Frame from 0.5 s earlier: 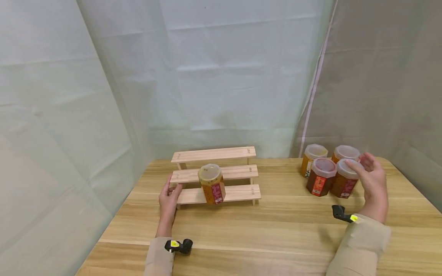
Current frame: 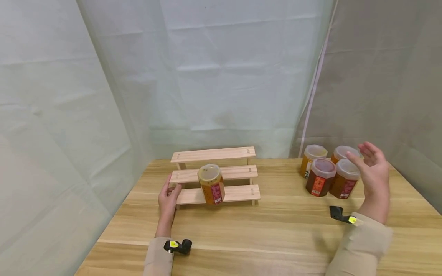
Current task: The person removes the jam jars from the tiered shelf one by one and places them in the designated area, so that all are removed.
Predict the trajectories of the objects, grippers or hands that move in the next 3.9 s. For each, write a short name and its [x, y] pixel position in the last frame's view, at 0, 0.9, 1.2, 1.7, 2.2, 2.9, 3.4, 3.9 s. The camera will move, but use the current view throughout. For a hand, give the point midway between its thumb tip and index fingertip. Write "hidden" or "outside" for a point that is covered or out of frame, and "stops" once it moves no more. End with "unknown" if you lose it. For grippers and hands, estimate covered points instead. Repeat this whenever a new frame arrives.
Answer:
yellow jam jar with pink label: [212, 184] [212, 184] [212, 184] [212, 184] [212, 184] [213, 184] [211, 186] [224, 174]
right hand: [351, 147] [305, 137] [288, 138] [247, 148] [214, 163] [199, 175] [197, 179] [212, 163]

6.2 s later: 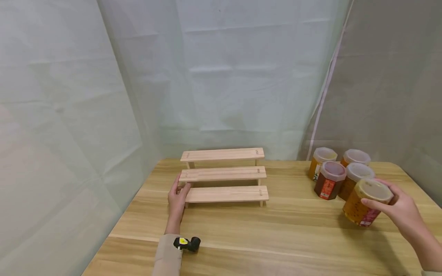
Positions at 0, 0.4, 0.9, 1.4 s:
yellow jam jar with pink label: [367, 202] [360, 206] [354, 204] [353, 203]
right hand: [361, 190] [353, 194] [347, 192] [349, 193]

